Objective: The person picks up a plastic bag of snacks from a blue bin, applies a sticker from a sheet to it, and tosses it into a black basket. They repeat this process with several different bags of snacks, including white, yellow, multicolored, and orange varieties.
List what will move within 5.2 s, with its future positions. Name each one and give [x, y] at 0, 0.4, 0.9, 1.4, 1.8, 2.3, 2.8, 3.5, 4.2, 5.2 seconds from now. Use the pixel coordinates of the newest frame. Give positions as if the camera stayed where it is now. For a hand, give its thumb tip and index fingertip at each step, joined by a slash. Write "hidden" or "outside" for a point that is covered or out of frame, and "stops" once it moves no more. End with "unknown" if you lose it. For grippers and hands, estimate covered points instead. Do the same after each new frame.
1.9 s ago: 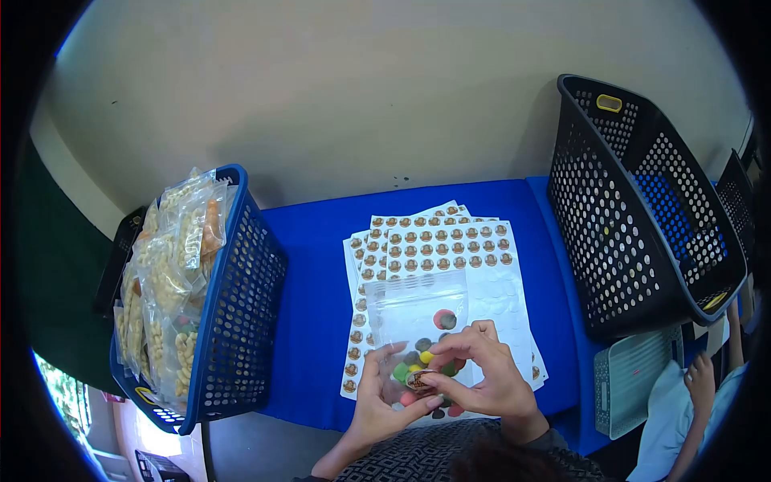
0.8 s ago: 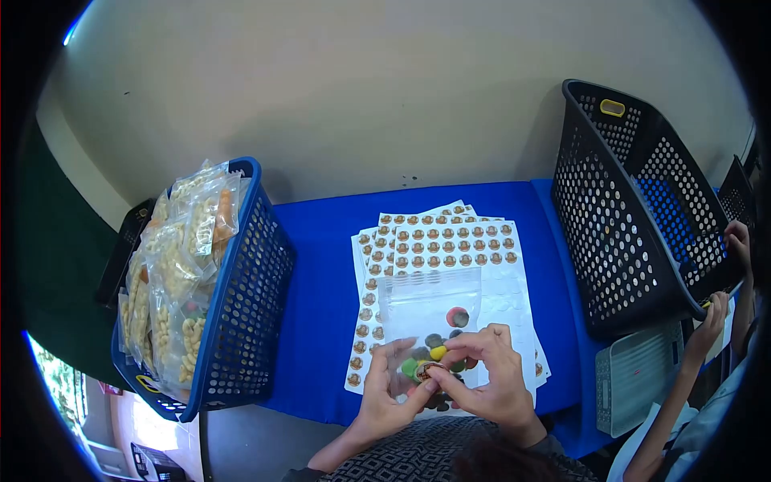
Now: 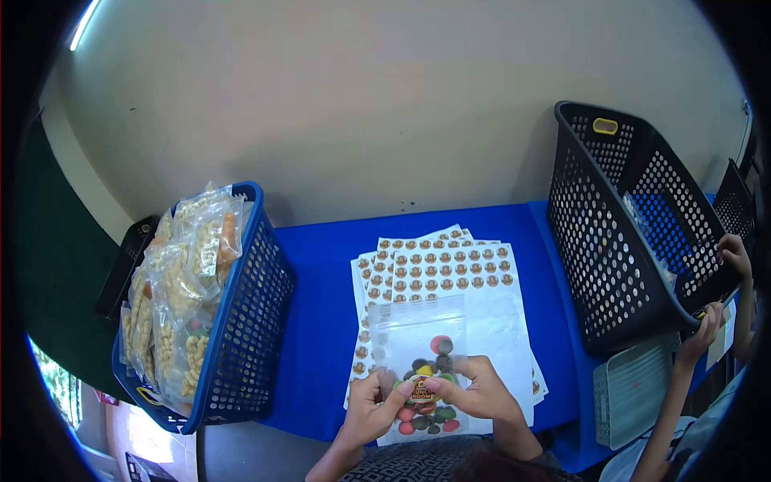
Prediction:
clear bag of multicolored candies: [419, 368] [429, 361] [421, 372] [408, 381] [426, 409] [432, 392] [435, 372] [411, 363] [437, 382] [437, 391]
round brown logo sticker: [420, 389] [428, 385] [422, 396] [410, 404] [426, 419] [429, 404] [436, 377] [435, 388] [435, 398] hidden
left hand: [407, 385]/[399, 398] [428, 391]/[413, 375] [415, 383]/[409, 370] [397, 374]/[396, 360] [416, 388]/[419, 384] [393, 374]/[384, 360] [393, 376]/[401, 367] [447, 429]/[400, 341] [433, 389]/[426, 380] [434, 388]/[436, 381]
right hand: [427, 384]/[425, 372] [433, 378]/[429, 367] [428, 390]/[425, 373] [418, 407]/[418, 386] [435, 387]/[429, 382] [447, 366]/[444, 358] [430, 395]/[456, 338] [428, 418]/[413, 362] [458, 362]/[452, 359] [463, 375]/[459, 374]

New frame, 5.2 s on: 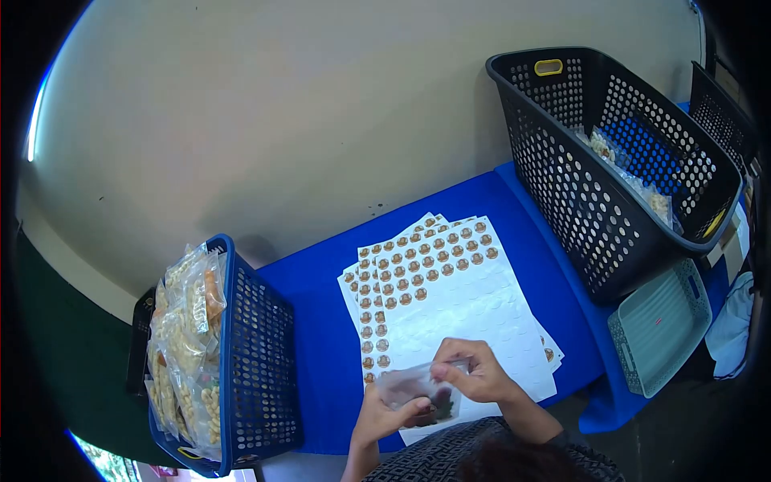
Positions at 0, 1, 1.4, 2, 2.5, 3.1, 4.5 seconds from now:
clear bag of multicolored candies: [418, 393] [411, 362] [383, 390] [422, 395] [423, 387] [402, 339] [432, 300]
round brown logo sticker: hidden [414, 373] hidden hidden hidden hidden [440, 327]
left hand: [417, 390]/[420, 381] [405, 388]/[372, 347] [425, 422]/[365, 354] [405, 387]/[407, 380] [401, 385]/[399, 373] [407, 382]/[377, 353] [376, 382]/[378, 362]
right hand: [435, 374]/[433, 372] [431, 355]/[428, 352] [413, 422]/[373, 382] [417, 390]/[416, 382] [428, 371]/[429, 367] [416, 369]/[417, 353] [464, 361]/[465, 318]

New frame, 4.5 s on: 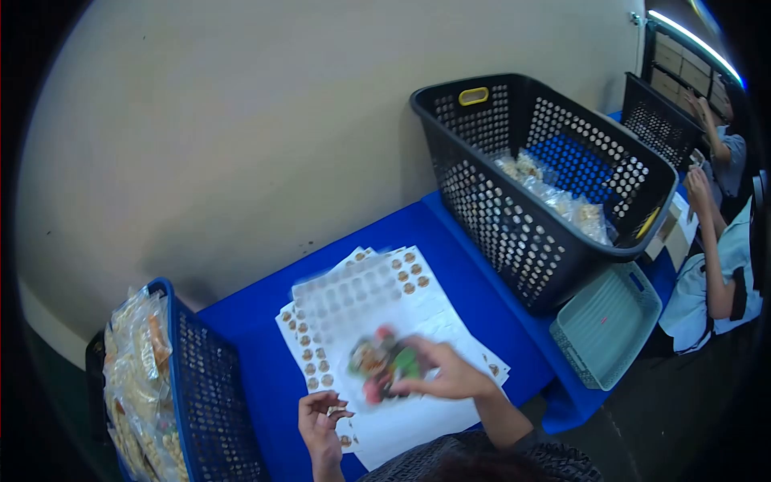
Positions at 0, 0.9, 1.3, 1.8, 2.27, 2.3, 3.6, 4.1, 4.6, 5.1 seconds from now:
clear bag of pale curved snacks: hidden hidden hidden hidden [112, 432] [112, 432] [129, 462] [128, 373] [211, 361] [262, 391]
round brown logo sticker: [355, 328] [355, 328] [355, 328] [345, 327] [346, 331] [346, 331] [347, 340] [337, 339] [263, 400] [167, 427]
left hand: [322, 415]/[322, 397] [399, 435]/[381, 411] [410, 436]/[391, 413] [411, 436]/[391, 413] [281, 431]/[290, 406] [257, 439]/[262, 411] [124, 464]/[122, 464] [135, 409]/[128, 404] [217, 405]/[195, 374] [264, 436]/[261, 405]
right hand: [400, 388]/[396, 349] [368, 335]/[368, 324] [361, 332]/[362, 320] [358, 329]/[362, 320] [363, 319]/[367, 320] [363, 319]/[367, 319] [362, 321]/[363, 324] [359, 318]/[360, 321] [335, 353]/[339, 345] [274, 409]/[267, 395]

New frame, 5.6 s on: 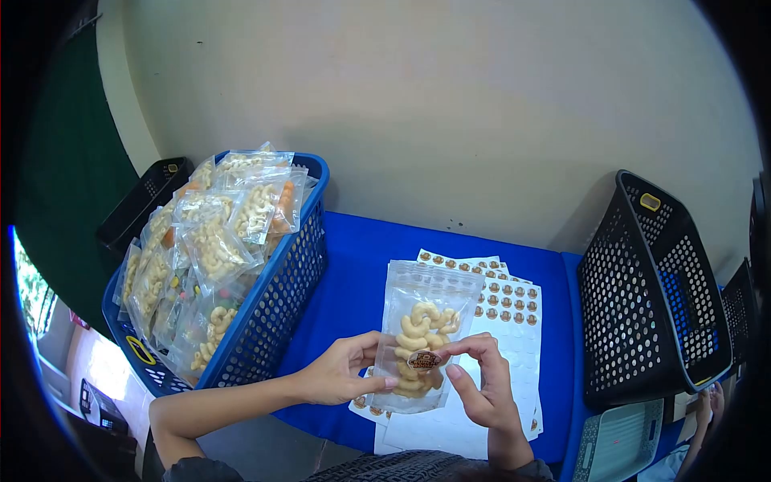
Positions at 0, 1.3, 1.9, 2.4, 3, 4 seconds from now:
clear bag of pale curved snacks: [424, 339] [424, 343] [429, 355] [411, 380] [418, 381] [430, 413]
round brown logo sticker: [423, 359] [430, 363] [424, 375] [408, 392] [418, 397] [429, 421]
left hand: [396, 383]/[403, 348] [399, 392]/[405, 357] [393, 396]/[405, 359] [401, 399]/[382, 394] [412, 412]/[405, 387] [438, 380]/[432, 384]
right hand: [451, 369]/[450, 351] [430, 375]/[453, 356] [428, 376]/[459, 333] [415, 395]/[409, 399] [424, 396]/[417, 373] [452, 379]/[449, 378]

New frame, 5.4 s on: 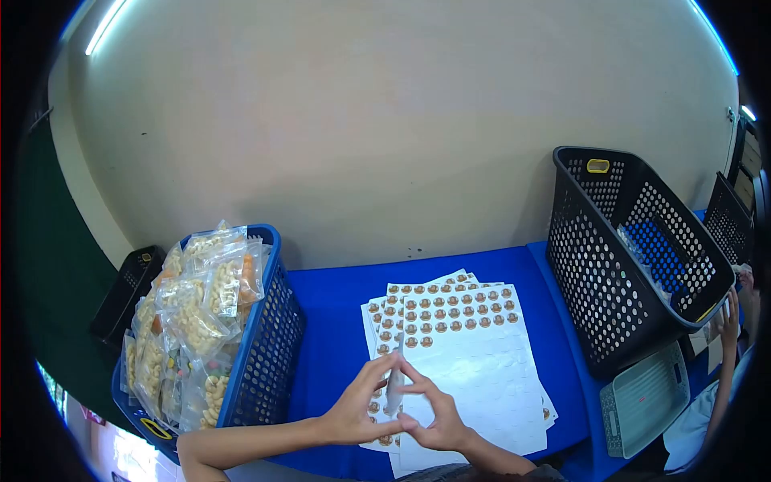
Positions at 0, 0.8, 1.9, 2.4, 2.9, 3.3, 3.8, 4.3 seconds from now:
clear bag of pale curved snacks: [395, 383] [409, 422] [391, 377] [402, 395] [410, 390] [645, 217] hidden hidden
round brown logo sticker: hidden [413, 440] [403, 390] [405, 407] [415, 395] [655, 213] hidden hidden
left hand: [410, 416]/[401, 363] [405, 400]/[401, 405] [416, 425]/[409, 372] [406, 406]/[404, 384] [412, 412]/[399, 386] [404, 405]/[401, 377] [407, 405]/[402, 377] [271, 460]/[278, 419]
right hand: [401, 413]/[404, 389] [428, 406]/[429, 399] [405, 429]/[413, 376] [406, 410]/[405, 388] [422, 390]/[413, 382] [676, 269]/[654, 242] [454, 423]/[454, 411] [395, 443]/[397, 428]

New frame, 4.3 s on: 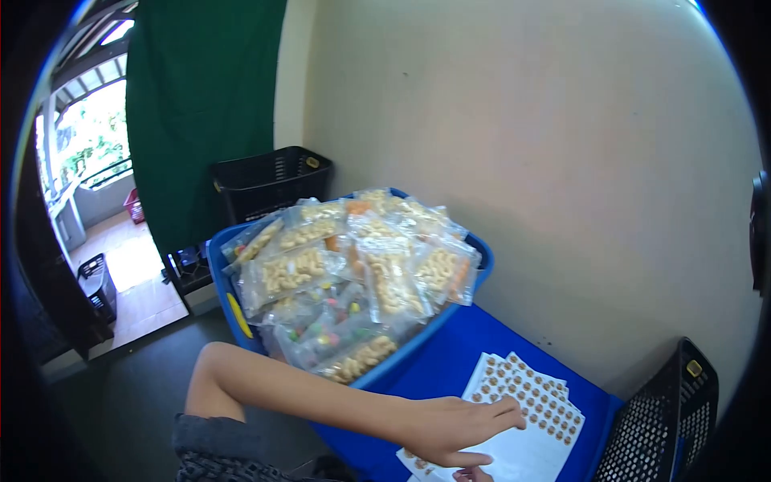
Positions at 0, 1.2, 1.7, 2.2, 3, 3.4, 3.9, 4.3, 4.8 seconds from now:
clear bag of orange snacks: [353, 259] [338, 243] [309, 208] [288, 327] [417, 444] [452, 429] [481, 413] [497, 408] [499, 412]
left hand: [488, 458]/[513, 426] [240, 319]/[240, 328] [253, 341]/[251, 339] [184, 401]/[213, 421] [400, 459]/[410, 438] [422, 441]/[421, 412] [450, 420]/[449, 401] [466, 419]/[464, 401] [467, 422]/[466, 406]
right hand: [457, 476]/[463, 465] [349, 271]/[350, 256] [365, 219]/[361, 217] [371, 362]/[354, 348] [451, 450]/[436, 446] [461, 480]/[463, 471] [480, 452]/[495, 442] [493, 423]/[510, 416] [493, 420]/[512, 415]

